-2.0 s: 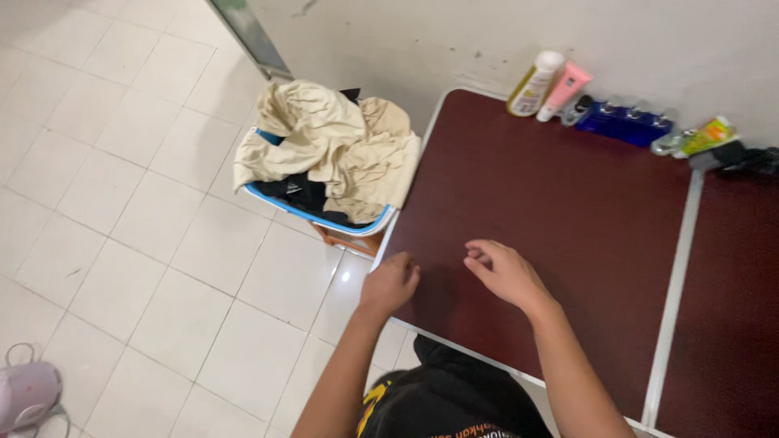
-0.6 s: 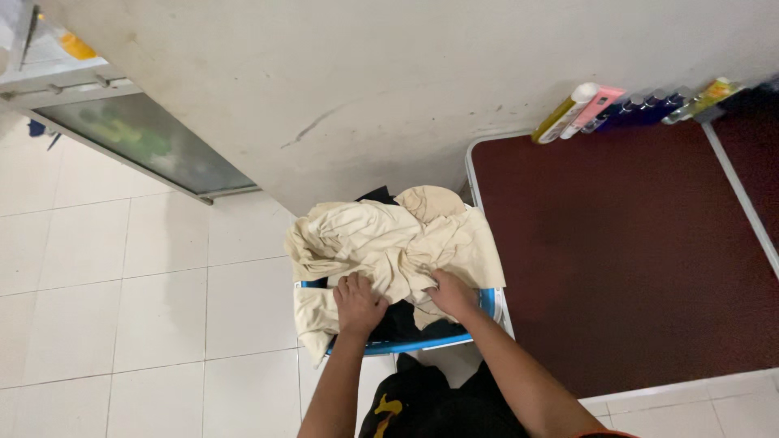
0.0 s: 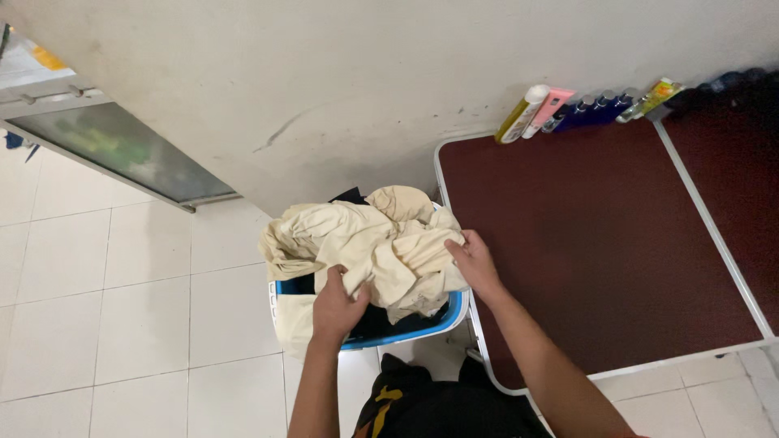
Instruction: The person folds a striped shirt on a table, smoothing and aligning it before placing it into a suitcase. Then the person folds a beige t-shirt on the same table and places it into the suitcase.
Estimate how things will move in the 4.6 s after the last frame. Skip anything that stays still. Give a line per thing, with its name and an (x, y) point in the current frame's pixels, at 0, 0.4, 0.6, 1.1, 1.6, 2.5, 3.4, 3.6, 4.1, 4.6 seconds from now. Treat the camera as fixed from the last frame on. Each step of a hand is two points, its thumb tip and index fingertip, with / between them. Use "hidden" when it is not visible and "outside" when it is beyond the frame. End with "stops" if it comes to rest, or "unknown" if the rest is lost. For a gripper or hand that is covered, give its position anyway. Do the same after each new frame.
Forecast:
cream t-shirt with orange 68 print: (380, 253) (423, 268) (437, 272) (478, 253) (482, 228) (404, 219) (526, 253) (584, 265) (753, 287) (713, 285)
left hand: (365, 288)/(344, 273) (420, 282)/(388, 248) (468, 305)/(437, 245) (489, 260)/(495, 230) (497, 236)/(486, 191) (404, 238)/(362, 207) (448, 252)/(449, 226) (477, 256)/(483, 231) (614, 259)/(614, 243) (618, 254)/(592, 241)
right hand: (448, 244)/(450, 240) (510, 237)/(506, 237) (511, 245)/(507, 242) (507, 275)/(518, 218) (446, 248)/(439, 228) (403, 250)/(405, 237) (554, 242)/(555, 233) (606, 247)/(606, 246) (740, 242)/(737, 238) (706, 265)/(705, 263)

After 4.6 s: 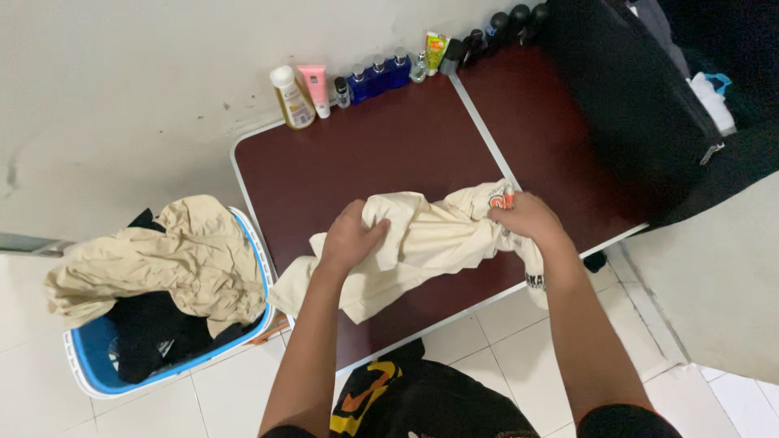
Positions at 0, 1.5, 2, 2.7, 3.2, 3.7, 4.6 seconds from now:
cream t-shirt with orange 68 print: (416, 243) (431, 195) (435, 204) (449, 201) (448, 198) (444, 201) (442, 202)
left hand: (387, 222)/(368, 214) (446, 262)/(424, 250) (387, 253)/(362, 234) (419, 237)/(395, 215) (375, 244)/(343, 228) (458, 250)/(433, 226) (454, 257)/(426, 231)
right hand: (489, 211)/(498, 208) (546, 153)/(553, 135) (517, 240)/(528, 227) (512, 176)/(519, 151) (574, 154)/(591, 135) (556, 210)/(557, 211) (560, 201)/(563, 197)

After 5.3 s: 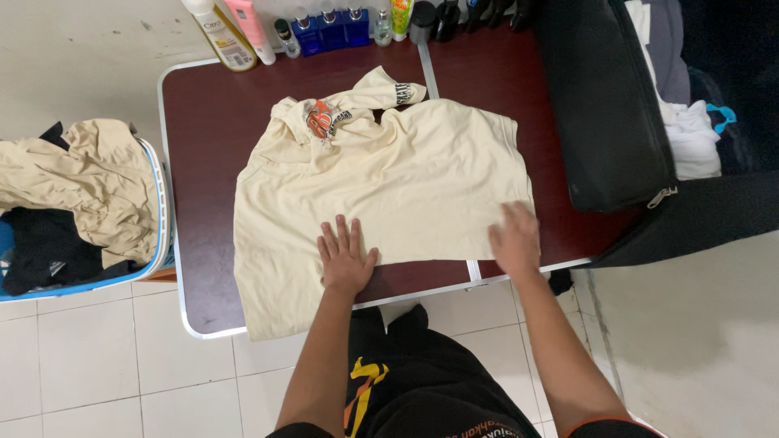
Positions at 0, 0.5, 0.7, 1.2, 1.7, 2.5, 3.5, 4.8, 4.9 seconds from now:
cream t-shirt with orange 68 print: (380, 195) (381, 192) (386, 196) (380, 189) (386, 181) (386, 163) (384, 184) (387, 167) (386, 169)
left hand: (375, 250)/(353, 219) (362, 234)/(343, 210) (347, 195)/(329, 171) (362, 122)/(350, 85) (340, 92)/(330, 80) (366, 153)/(353, 116) (371, 129)/(355, 99) (384, 199)/(373, 157) (378, 215)/(364, 186)
right hand: (492, 228)/(506, 206) (487, 203)/(495, 197) (488, 182)/(495, 171) (478, 129)/(480, 111) (469, 121)/(469, 117) (470, 80)/(475, 78) (465, 121)/(489, 104) (477, 186)/(493, 169) (487, 196)/(503, 179)

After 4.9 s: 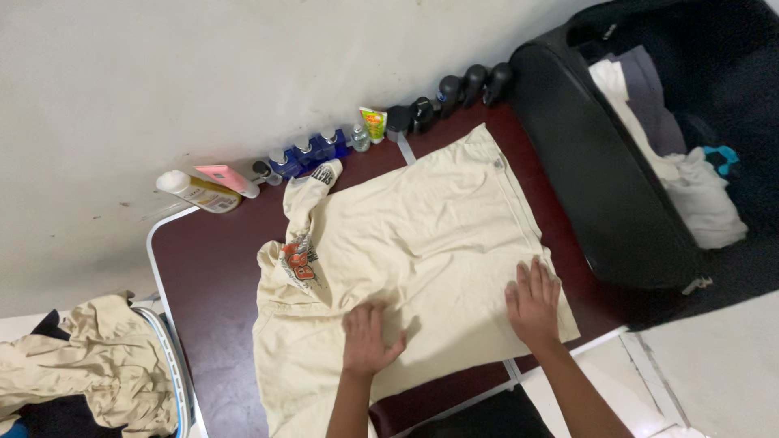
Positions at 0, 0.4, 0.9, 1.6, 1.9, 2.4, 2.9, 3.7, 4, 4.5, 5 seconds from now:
cream t-shirt with orange 68 print: (399, 277) (398, 271) (407, 284) (402, 294) (401, 289) (412, 306) (423, 296) (411, 286) (403, 276) (412, 279) (379, 269)
left hand: (401, 333)/(380, 302) (396, 333)/(374, 300) (403, 370)/(356, 349) (384, 436)/(367, 425) (342, 426)/(320, 401) outside/(319, 417) (302, 352)/(287, 331) (261, 313)/(259, 301) (269, 279)/(252, 274) (276, 229)/(271, 230) (276, 230)/(235, 209)
right hand: (509, 289)/(522, 264) (530, 296)/(537, 272) (509, 333)/(511, 304) (494, 355)/(503, 323) (471, 373)/(471, 339) (480, 371)/(488, 344) (445, 314)/(455, 293) (368, 221)/(361, 201) (346, 214)/(350, 198) (334, 193)/(341, 168) (254, 201)/(256, 189)

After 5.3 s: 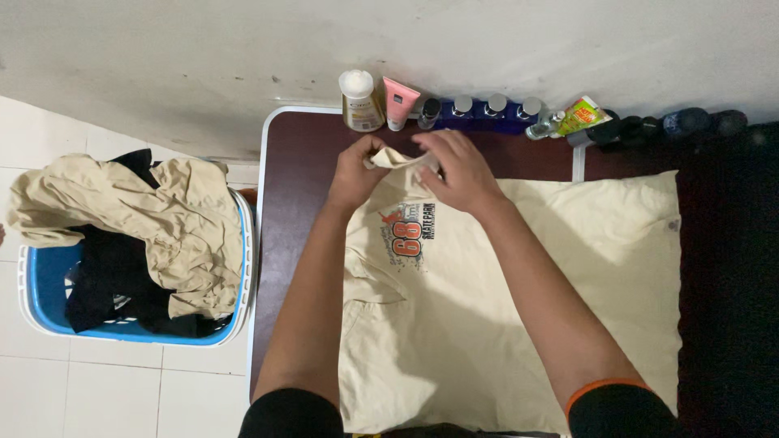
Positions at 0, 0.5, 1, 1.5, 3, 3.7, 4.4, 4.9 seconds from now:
cream t-shirt with orange 68 print: (502, 298) (499, 301) (498, 302) (503, 337) (500, 332) (498, 326) (493, 326) (508, 323)
left hand: (393, 167)/(387, 150) (397, 168)/(389, 147) (396, 163)/(395, 150) (378, 286)/(386, 288) (341, 237)/(336, 215) (317, 225)/(314, 207) (429, 263)/(415, 228) (365, 294)/(365, 272)
right hand: (423, 171)/(421, 144) (576, 196)/(566, 178) (588, 199)/(600, 190) (628, 261)/(646, 260) (574, 246)/(577, 234) (579, 221)/(596, 222) (628, 262)/(649, 238) (456, 324)/(456, 297)

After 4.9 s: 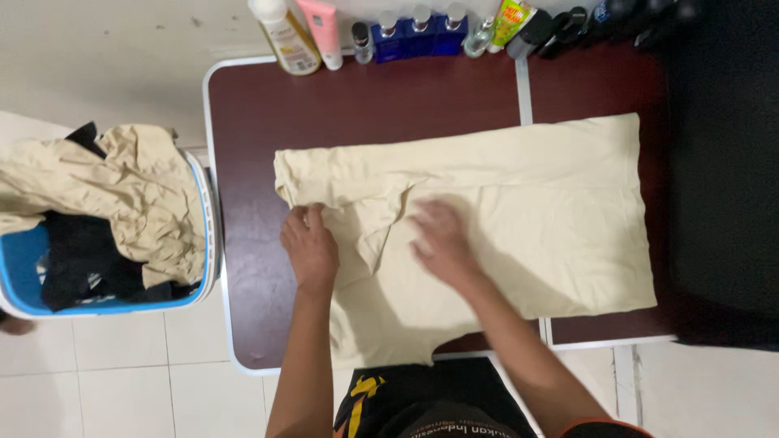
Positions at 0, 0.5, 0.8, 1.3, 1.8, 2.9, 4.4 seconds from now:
left hand: (321, 228)/(317, 205) (313, 243)/(303, 235) (323, 247)/(301, 238) (396, 284)/(382, 252) (430, 350)/(398, 302) (318, 347)/(303, 328) (376, 354)/(373, 338)
right hand: (416, 245)/(412, 218) (398, 268)/(393, 258) (445, 242)/(451, 215) (539, 284)/(544, 259) (562, 309)/(559, 294) (414, 340)/(399, 332) (422, 307)/(408, 296)

